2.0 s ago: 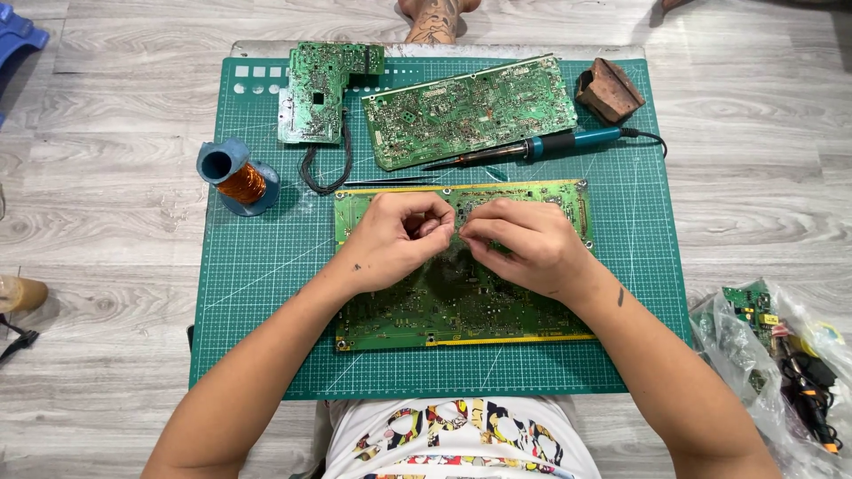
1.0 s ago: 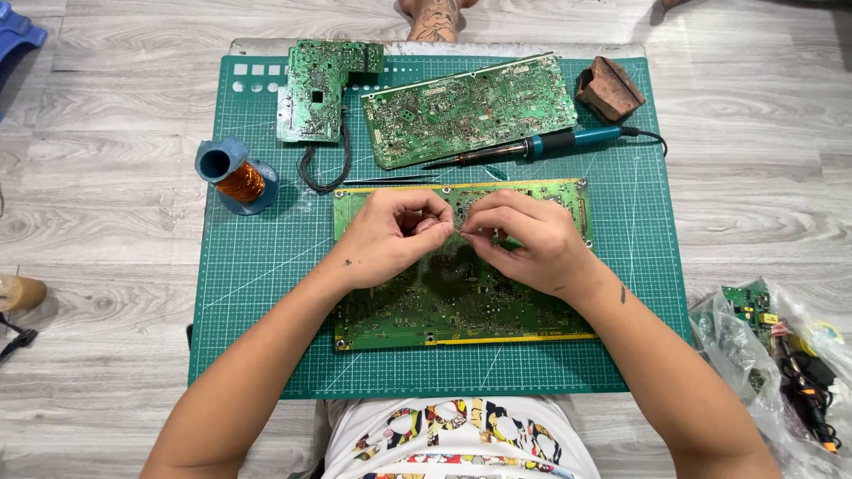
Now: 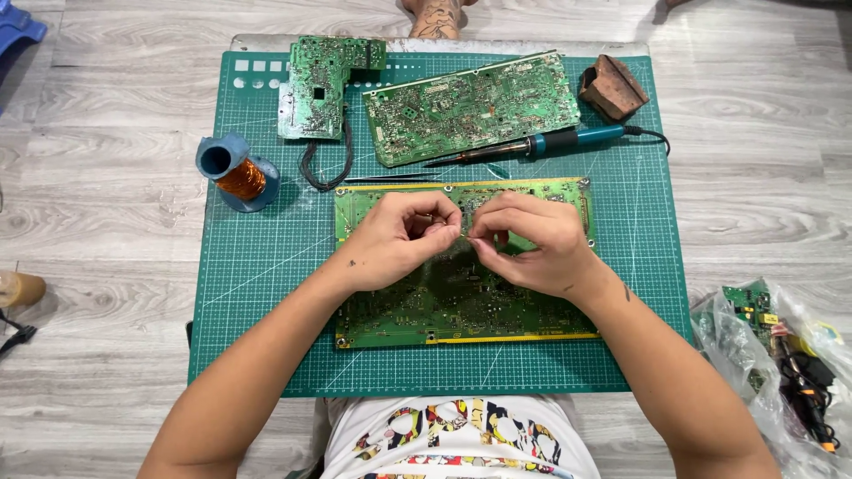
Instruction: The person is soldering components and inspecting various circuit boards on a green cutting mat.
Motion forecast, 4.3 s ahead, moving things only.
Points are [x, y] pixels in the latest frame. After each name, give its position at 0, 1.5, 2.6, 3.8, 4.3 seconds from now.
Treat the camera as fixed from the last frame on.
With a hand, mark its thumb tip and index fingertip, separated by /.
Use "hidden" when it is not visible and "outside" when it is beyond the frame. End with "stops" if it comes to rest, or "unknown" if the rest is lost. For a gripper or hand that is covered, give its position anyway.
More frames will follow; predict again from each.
right hand: [477, 239]/[479, 232] [477, 246]/[471, 234] [476, 221]/[481, 213] [475, 233]/[475, 222] [476, 234]/[474, 222]

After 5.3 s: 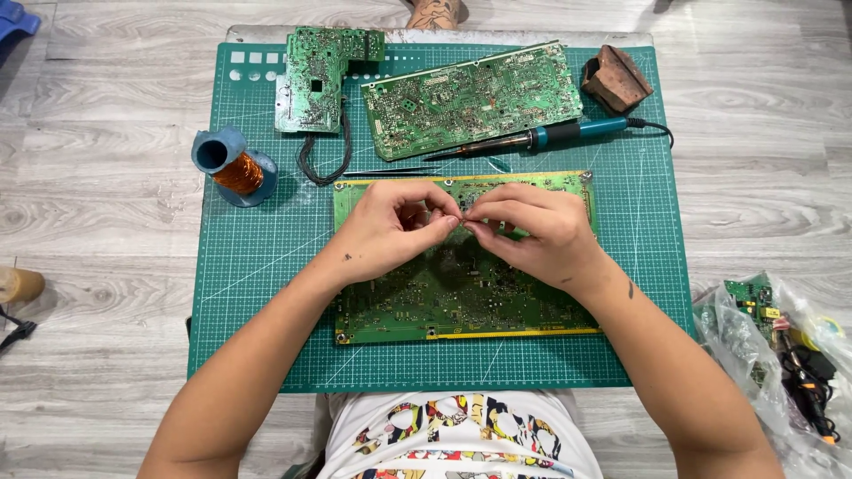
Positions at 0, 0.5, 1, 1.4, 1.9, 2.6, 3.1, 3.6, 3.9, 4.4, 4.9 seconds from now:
right hand: [473, 226]/[473, 214] [473, 231]/[473, 219] [474, 234]/[475, 221] [472, 235]/[472, 226] [473, 234]/[480, 217] [473, 241]/[485, 226] [476, 224]/[480, 213] [479, 223]/[481, 213] [475, 224]/[478, 213] [474, 225]/[470, 208] [471, 234]/[456, 203]

